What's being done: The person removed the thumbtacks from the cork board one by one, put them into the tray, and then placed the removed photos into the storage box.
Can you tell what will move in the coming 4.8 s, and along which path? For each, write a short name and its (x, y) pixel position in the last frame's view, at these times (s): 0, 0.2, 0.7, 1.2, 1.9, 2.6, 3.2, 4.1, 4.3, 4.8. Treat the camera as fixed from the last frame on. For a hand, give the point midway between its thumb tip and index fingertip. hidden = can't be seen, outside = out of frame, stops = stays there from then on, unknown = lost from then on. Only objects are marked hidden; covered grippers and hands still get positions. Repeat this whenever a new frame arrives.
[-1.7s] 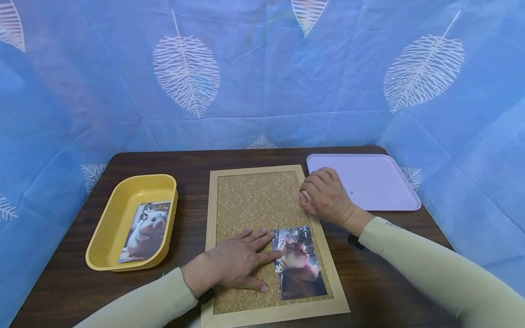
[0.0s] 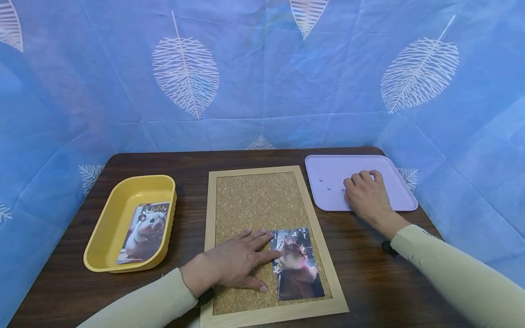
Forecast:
brown hamster photo: (297, 263) (297, 263) (297, 263) (297, 263) (297, 263) (297, 263) (295, 260) (272, 230) (270, 228) (266, 222)
right hand: (356, 188) (355, 188) (341, 205) (315, 237) (312, 254) stops

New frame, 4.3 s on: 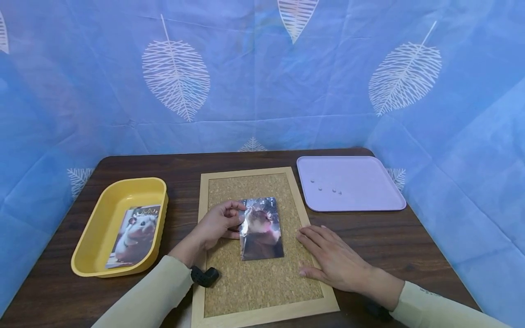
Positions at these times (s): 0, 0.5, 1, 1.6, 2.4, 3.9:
brown hamster photo: (262, 229) (257, 223) (251, 218) (223, 206) (127, 205) hidden
left hand: (251, 214) (247, 209) (239, 203) (213, 192) (121, 188) unknown

